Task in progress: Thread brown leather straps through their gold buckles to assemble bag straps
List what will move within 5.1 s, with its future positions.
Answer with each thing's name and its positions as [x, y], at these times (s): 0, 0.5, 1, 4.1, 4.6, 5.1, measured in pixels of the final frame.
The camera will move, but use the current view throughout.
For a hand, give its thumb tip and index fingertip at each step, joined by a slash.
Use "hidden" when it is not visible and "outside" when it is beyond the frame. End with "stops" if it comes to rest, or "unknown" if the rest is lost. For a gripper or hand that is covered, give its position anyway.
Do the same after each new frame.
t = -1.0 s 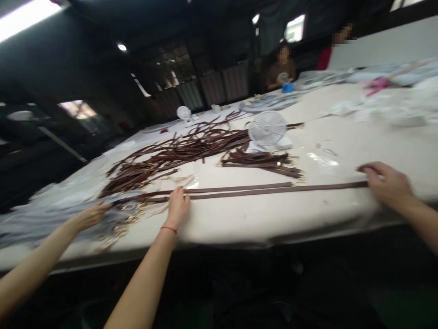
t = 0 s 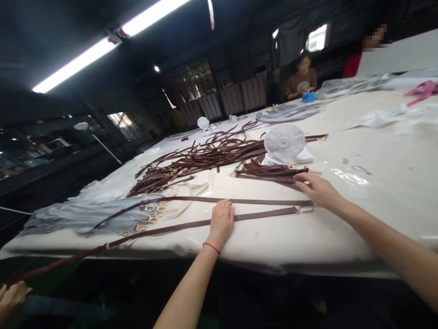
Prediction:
brown leather strap with gold clasp: hidden hidden hidden [187, 318] [187, 309] outside
left hand: [233, 209]/[235, 205] [231, 209]/[233, 207] [229, 162]/[228, 157] outside outside outside
right hand: [297, 182]/[293, 180] [244, 194]/[242, 189] [244, 193]/[241, 186] [275, 319]/outside [272, 301]/[268, 292] [252, 296]/[247, 289]

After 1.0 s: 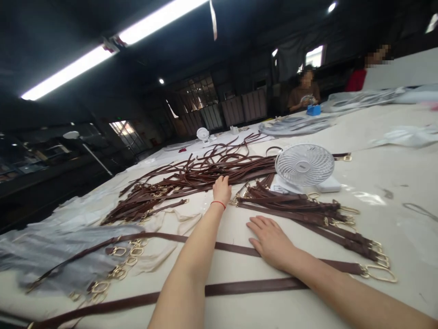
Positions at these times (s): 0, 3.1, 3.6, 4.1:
left hand: [230, 186]/[229, 179] outside outside outside
right hand: [252, 238]/[247, 225] outside outside outside

